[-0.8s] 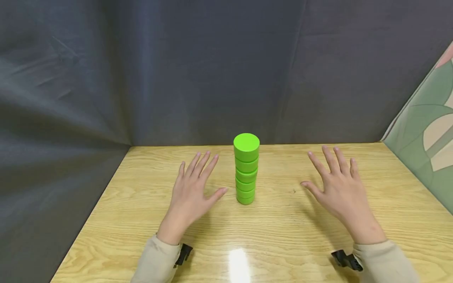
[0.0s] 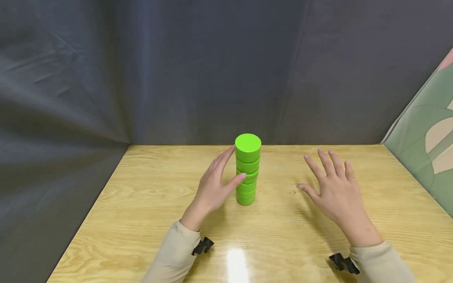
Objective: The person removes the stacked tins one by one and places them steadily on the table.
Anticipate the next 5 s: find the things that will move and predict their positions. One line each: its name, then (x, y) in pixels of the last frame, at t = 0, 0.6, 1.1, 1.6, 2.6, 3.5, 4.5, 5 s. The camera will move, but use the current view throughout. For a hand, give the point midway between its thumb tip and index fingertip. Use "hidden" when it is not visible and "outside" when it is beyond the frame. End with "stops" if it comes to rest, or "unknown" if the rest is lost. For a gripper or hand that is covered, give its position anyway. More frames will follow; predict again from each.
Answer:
round green tin: (248, 148) (248, 148) (248, 148) (248, 148) (248, 148) (249, 147) (261, 143) (274, 145)
left hand: (245, 158) (250, 157) stops
right hand: (306, 170) (305, 170) (301, 170) (293, 164) (266, 150) (253, 147) (265, 144) (277, 146)

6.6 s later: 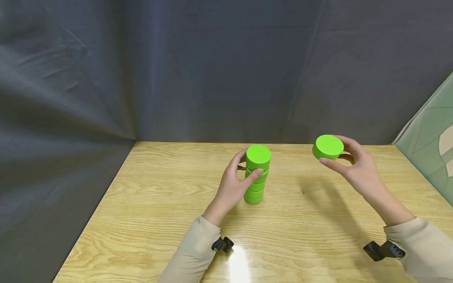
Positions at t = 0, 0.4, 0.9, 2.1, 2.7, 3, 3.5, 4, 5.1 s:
round green tin: (328, 148) (337, 152) (346, 154) (359, 164) (370, 166) (373, 167) (375, 171) (374, 175) (374, 177)
right hand: (330, 150) (340, 153) (349, 156) (362, 164) (373, 165) (375, 166) (383, 169) stops

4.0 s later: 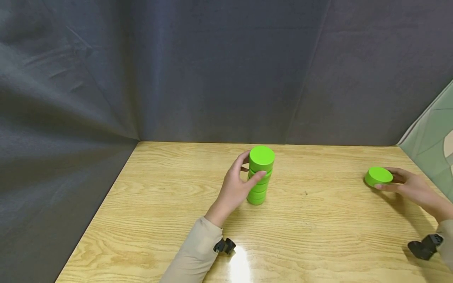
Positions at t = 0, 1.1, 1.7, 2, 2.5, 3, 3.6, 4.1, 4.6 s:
right hand: (387, 175) (389, 173) (395, 167) (392, 167) (386, 171) (379, 174) (366, 177) (351, 180) (332, 179)

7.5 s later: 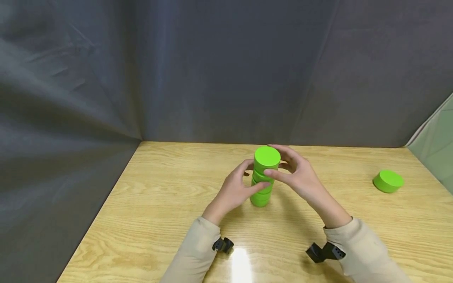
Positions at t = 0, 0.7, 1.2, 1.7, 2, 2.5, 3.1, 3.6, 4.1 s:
round green tin: (267, 160) (270, 160) (280, 161) (294, 162) (302, 163) (311, 164) (322, 167) (336, 170) (349, 173)
right hand: (271, 158) (274, 158) (284, 159) (300, 161) (306, 161) (316, 163) (329, 166) (341, 169) (354, 172)

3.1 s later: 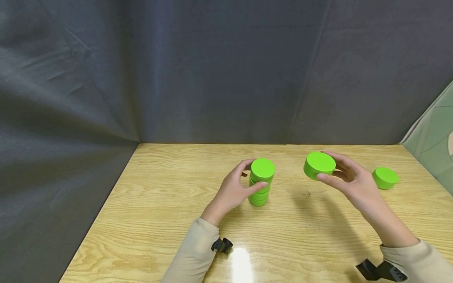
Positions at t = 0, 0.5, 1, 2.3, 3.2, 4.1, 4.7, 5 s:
round green tin: (319, 166) (333, 168) (345, 171) (365, 175) (361, 177) (356, 177) stops
right hand: (325, 165) (337, 167) (351, 170) (371, 173) (369, 176) (364, 177) (367, 175) (370, 172)

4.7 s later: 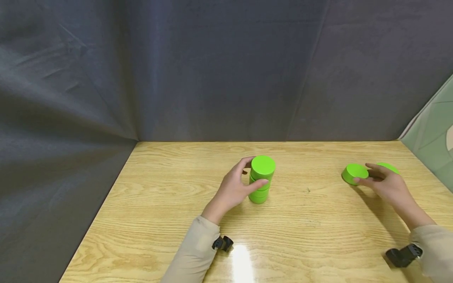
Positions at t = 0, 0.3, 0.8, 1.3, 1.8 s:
right hand: (366, 172) (370, 168) (368, 170) (358, 169) (351, 168)

